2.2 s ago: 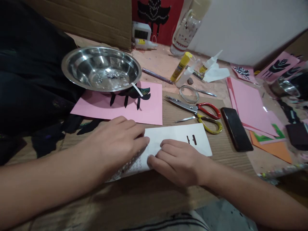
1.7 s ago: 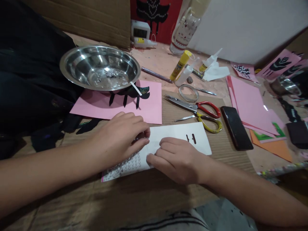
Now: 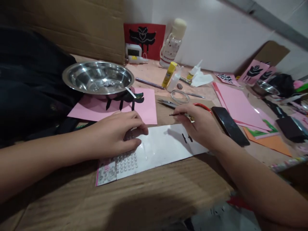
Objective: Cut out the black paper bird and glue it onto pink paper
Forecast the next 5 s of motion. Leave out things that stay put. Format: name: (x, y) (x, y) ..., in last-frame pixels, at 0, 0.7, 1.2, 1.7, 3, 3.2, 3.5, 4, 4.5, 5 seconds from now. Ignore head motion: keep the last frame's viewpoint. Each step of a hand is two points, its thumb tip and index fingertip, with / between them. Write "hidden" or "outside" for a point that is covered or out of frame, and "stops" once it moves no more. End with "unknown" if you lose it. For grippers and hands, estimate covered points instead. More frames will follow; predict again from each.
metal tweezers: (182, 115) (151, 147) (149, 139) (150, 144) hidden hidden (167, 150) (153, 154) stops
right hand: (174, 115)/(170, 118) (152, 144)/(150, 146) (150, 137)/(147, 139) (151, 140)/(148, 143) (203, 228)/(218, 228) unknown

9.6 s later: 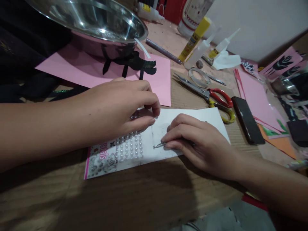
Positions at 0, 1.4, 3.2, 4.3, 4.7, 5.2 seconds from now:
metal tweezers: (163, 144) (195, 93) stops
left hand: (152, 119)/(154, 116) (105, 24)/(104, 22) outside unknown
right hand: (165, 145)/(163, 146) (193, 120)/(176, 116) (181, 126)/(171, 126) (188, 124)/(178, 121) stops

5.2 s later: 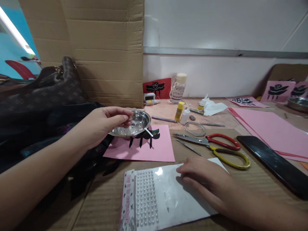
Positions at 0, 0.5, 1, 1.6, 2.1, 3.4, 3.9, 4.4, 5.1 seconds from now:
tiny strip of pearl stickers: (134, 120) (130, 117) hidden hidden (126, 116) hidden hidden hidden hidden
left hand: (133, 119)/(132, 114) (132, 118)/(132, 111) (128, 117)/(128, 114) (124, 117)/(123, 116) (127, 115)/(125, 108) (126, 114)/(124, 107) (122, 117)/(121, 115) (128, 115)/(126, 107) (128, 114)/(126, 106)
right hand: (185, 176)/(179, 177) (184, 177)/(178, 177) (184, 181)/(177, 176) (183, 178)/(179, 180) (183, 179)/(178, 181) (184, 182)/(179, 185) (185, 184)/(178, 186) (186, 183)/(179, 188) (184, 175)/(175, 177)

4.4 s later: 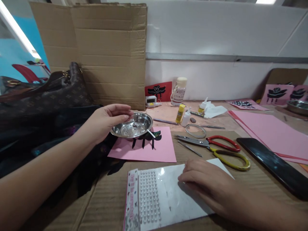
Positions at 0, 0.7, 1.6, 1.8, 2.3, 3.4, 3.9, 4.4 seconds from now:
tiny strip of pearl stickers: hidden hidden (131, 115) (128, 113) (128, 115) (130, 115) (141, 99) hidden
left hand: (132, 117)/(129, 110) (132, 116)/(130, 108) (134, 117)/(131, 109) (133, 117)/(131, 108) (135, 118)/(133, 107) (133, 115)/(131, 119) (132, 123)/(130, 125) (131, 125)/(127, 126)
right hand: (187, 183)/(180, 188) (185, 173)/(177, 176) (135, 102)/(139, 113) (136, 112)/(132, 111) (133, 117)/(131, 118) (131, 109)/(132, 112) (140, 93)/(140, 98) (138, 168)/(138, 180)

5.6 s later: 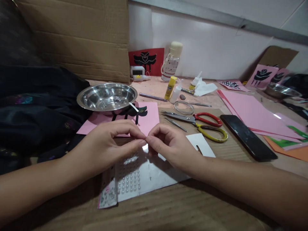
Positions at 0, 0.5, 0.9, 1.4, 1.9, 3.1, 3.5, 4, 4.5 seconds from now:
left hand: (147, 142)/(148, 144) (146, 141)/(143, 144) (147, 141)/(142, 142) (145, 137)/(145, 140) (146, 140)/(142, 140) (146, 142)/(145, 142) stops
right hand: (140, 138)/(149, 143) (142, 143)/(147, 138) (144, 140)/(146, 140) (144, 139)/(146, 142) (141, 135)/(146, 144) (141, 140)/(146, 145) (141, 140)/(145, 146) (140, 145)/(143, 144) (142, 142)/(148, 145)

